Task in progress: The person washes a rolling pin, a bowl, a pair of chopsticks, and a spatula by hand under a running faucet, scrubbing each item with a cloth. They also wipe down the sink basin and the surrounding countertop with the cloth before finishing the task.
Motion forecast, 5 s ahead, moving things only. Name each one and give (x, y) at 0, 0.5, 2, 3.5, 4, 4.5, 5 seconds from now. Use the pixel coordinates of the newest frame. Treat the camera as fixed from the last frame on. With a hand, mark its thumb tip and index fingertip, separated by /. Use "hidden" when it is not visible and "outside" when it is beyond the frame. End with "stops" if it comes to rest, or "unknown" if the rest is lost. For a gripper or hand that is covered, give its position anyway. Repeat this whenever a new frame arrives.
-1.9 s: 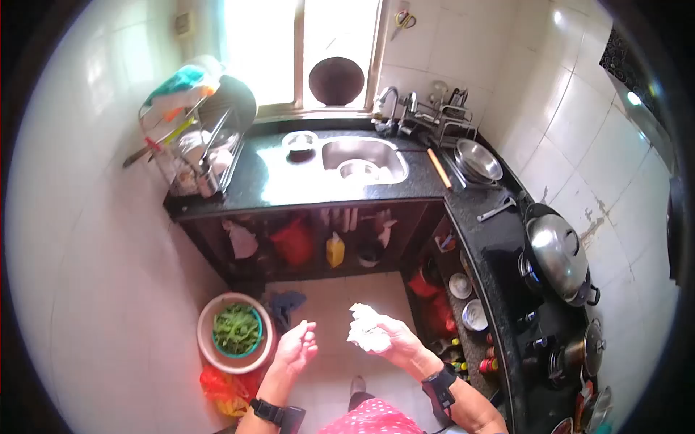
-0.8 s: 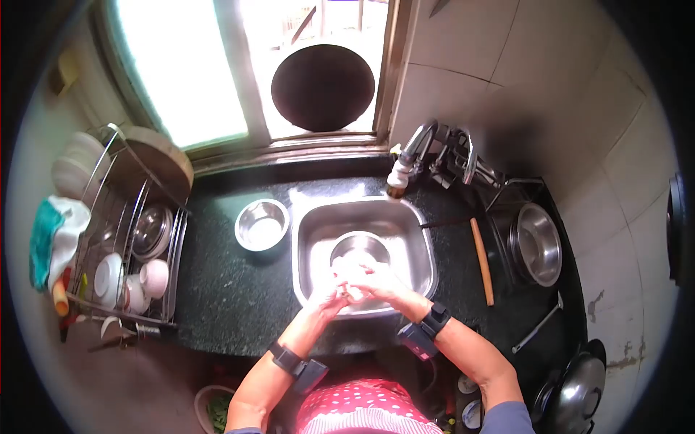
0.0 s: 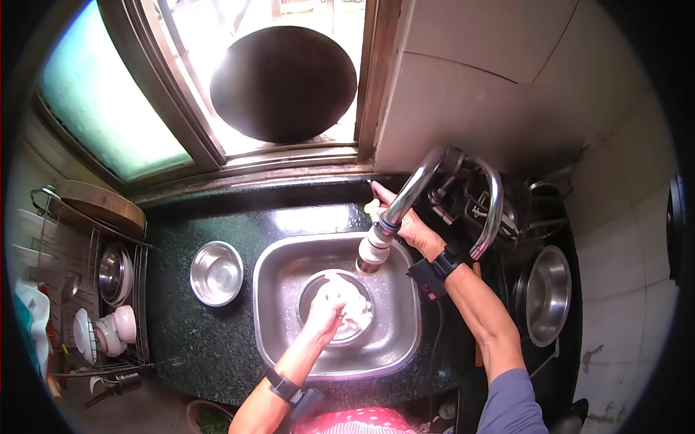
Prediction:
white cloth: (350, 302) (355, 300) (345, 298) (334, 301) (343, 301) (340, 307) (468, 307)
left hand: (344, 296)/(344, 288) (347, 286)/(353, 283) (335, 296)/(337, 292) (330, 285)/(343, 282) (333, 294)/(349, 289) (333, 294)/(348, 298) (350, 292)/(353, 292)
right hand: (371, 212)/(373, 183) (360, 299)/(361, 288) (356, 289)/(352, 285) (321, 302)/(323, 285) (335, 286)/(337, 279) (327, 302)/(330, 301) (465, 312)/(476, 291)

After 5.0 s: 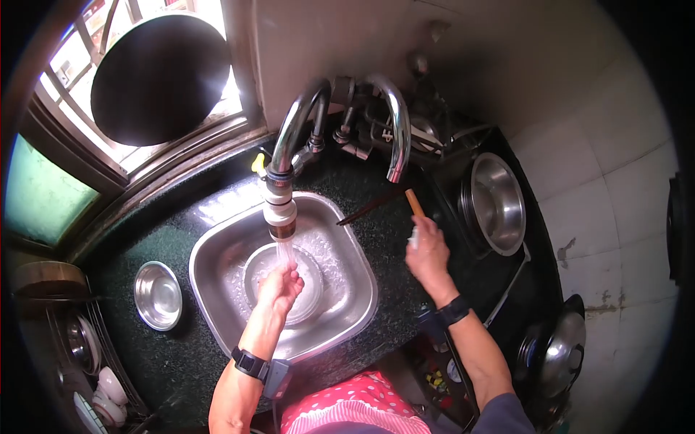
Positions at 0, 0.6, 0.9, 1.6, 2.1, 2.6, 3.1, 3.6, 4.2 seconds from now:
white cloth: (414, 238) (326, 272) (290, 281) (289, 258) (307, 245) (309, 245) (310, 241) (308, 257) (309, 258)
wooden rolling pin: (427, 237) (314, 265) (288, 290) (278, 306) (291, 300) (293, 300) (295, 290) (291, 304) (291, 307)
left hand: (287, 263)/(291, 262) (312, 281)/(321, 284) (281, 297)/(292, 302) (264, 315)/(288, 326) (286, 295)/(296, 295) (290, 298)/(296, 292) (296, 298)/(287, 288) (282, 298)/(299, 298) (282, 300)/(292, 294)
right hand: (413, 244)/(417, 219) (314, 258)/(318, 252) (276, 274)/(278, 258) (281, 248)/(285, 240) (294, 244)/(301, 225) (294, 245)/(303, 226) (298, 243)/(304, 231) (295, 252)/(294, 238) (295, 253)/(295, 237)

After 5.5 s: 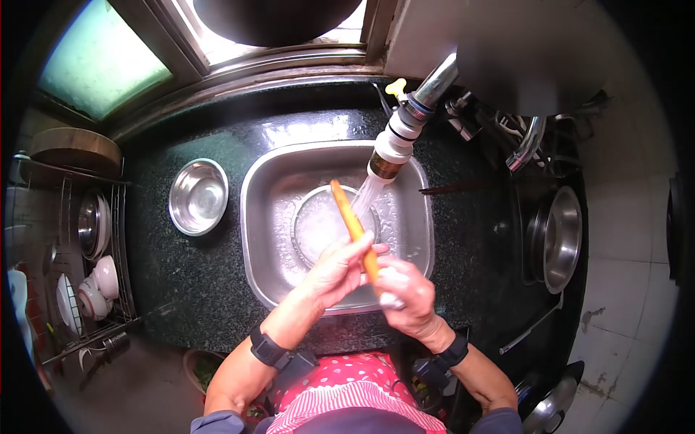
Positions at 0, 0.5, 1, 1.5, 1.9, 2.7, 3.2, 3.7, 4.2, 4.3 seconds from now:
white cloth: (390, 293) (361, 252) (366, 240) (366, 240) (365, 238) (359, 237) (367, 228) hidden hidden hidden
wooden rolling pin: (359, 239) (347, 241) (347, 249) (343, 250) (342, 251) (338, 249) (340, 257) (341, 250) (337, 240) (340, 233)
left hand: (369, 241)/(376, 234) (357, 263)/(356, 254) (333, 256)/(352, 269) (346, 282)/(335, 262) (335, 278)/(328, 255) (338, 286)/(330, 259) (336, 291)/(333, 267) (338, 264)/(335, 244) (332, 267)/(327, 240) (330, 264)/(327, 239)
right hand: (381, 291)/(381, 277) (352, 228)/(348, 232) (359, 213)/(354, 210) (353, 223)/(353, 223) (358, 219)/(359, 216) (356, 215)/(353, 214) (366, 204)/(364, 203) (351, 210)/(357, 202) (333, 225)/(346, 198) (332, 230)/(333, 210)

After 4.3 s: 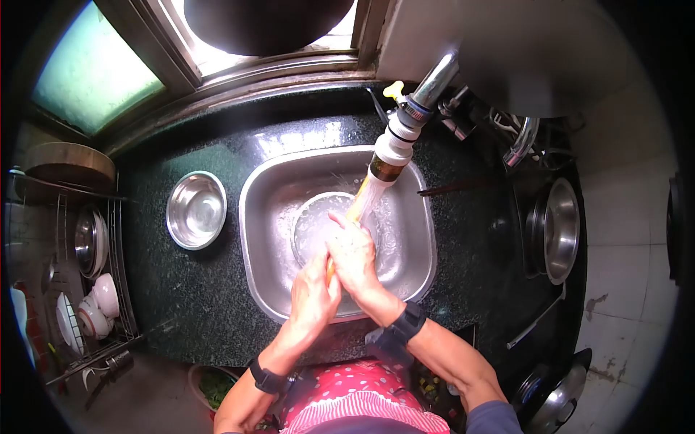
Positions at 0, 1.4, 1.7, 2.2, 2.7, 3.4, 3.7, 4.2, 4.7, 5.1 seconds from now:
white cloth: hidden (360, 243) (361, 241) (363, 239) (361, 241) (369, 243) (368, 239) (436, 252) (401, 272) (364, 232)
wooden rolling pin: (342, 239) (325, 265) (326, 262) (328, 259) (328, 260) (333, 266) (333, 269) (356, 235) (348, 231) (351, 267)
left hand: (334, 271)/(330, 246) (311, 318)/(300, 290) (309, 316)/(299, 288) (309, 317)/(300, 287) (309, 315)/(299, 286) (313, 324)/(305, 292) (317, 322)/(310, 295) (292, 247)/(300, 238) (351, 226)/(353, 221) (367, 270)/(363, 245)
right hand: (334, 236)/(333, 216) (356, 219)/(353, 205) (355, 221)/(355, 205) (359, 216)/(355, 202) (357, 220)/(353, 200) (364, 222)/(361, 206) (365, 210)/(363, 204) (429, 217)/(430, 220) (384, 268)/(389, 273) (352, 232)/(357, 210)

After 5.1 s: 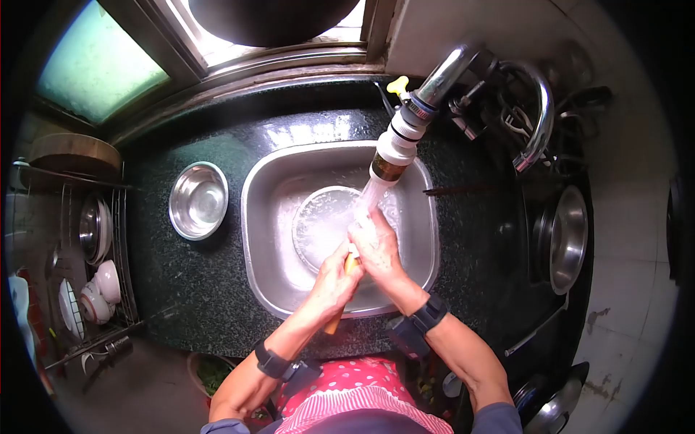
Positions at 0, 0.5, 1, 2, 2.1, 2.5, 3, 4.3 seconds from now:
white cloth: (365, 230) (392, 238) (387, 227) (391, 207) (395, 211) (359, 194) (352, 226) (143, 314)
wooden rolling pin: (350, 265) (338, 276) (355, 252) (347, 268) (331, 282) (273, 265) (316, 198) (122, 293)
left hand: (366, 269)/(363, 243) (336, 267)/(344, 278) (349, 284)/(346, 253) (325, 317)/(325, 286) (312, 334)/(315, 303) (285, 341)/(282, 310) (351, 261)/(339, 232) (145, 346)/(131, 317)
right hand: (353, 229)/(359, 207) (385, 209)/(384, 199) (379, 202)/(380, 196) (375, 210)/(382, 192) (389, 198)/(394, 186) (381, 175)/(367, 174) (342, 226)/(339, 207) (162, 340)/(146, 322)

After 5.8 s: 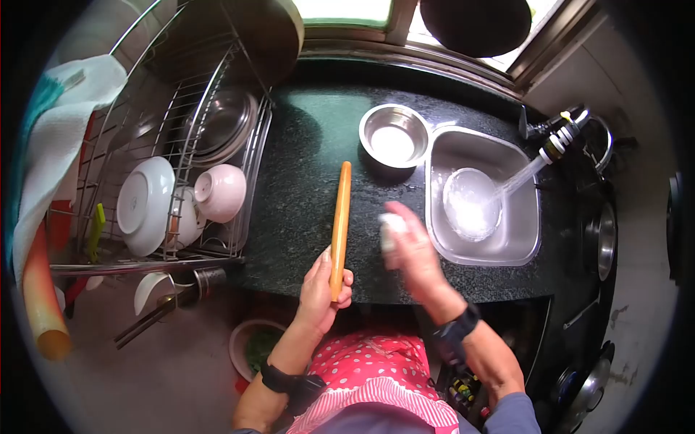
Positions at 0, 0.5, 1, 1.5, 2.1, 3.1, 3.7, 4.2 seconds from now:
white cloth: (390, 230) (403, 211) (509, 194) (517, 192) (528, 204) (536, 126) (525, 168) (511, 205)
wooden rolling pin: (341, 231) (371, 279) (382, 255) (344, 223) (350, 208) (356, 209) stops
small steel bowl: (394, 136) (394, 136) (394, 136) (394, 136) (394, 136) (417, 139) (501, 187) (514, 195)
chrome swivel faucet with white filter: (569, 130) (569, 130) (569, 130) (569, 130) (569, 130) (556, 139) (546, 138) (538, 137)
left hand: (325, 252)/(344, 249) (340, 321)/(352, 306) (357, 293)/(382, 287) (345, 273)/(336, 249) (362, 242)/(345, 214) (415, 164)/(398, 149) (496, 200)/(476, 186) (505, 182)/(494, 177)
right hand: (390, 231)/(386, 216) (406, 197)/(406, 191) (525, 180)/(507, 177) (515, 184)/(512, 177) (527, 189)/(523, 186) (533, 130)/(534, 104) (534, 145)/(535, 131) (518, 212)/(515, 205)

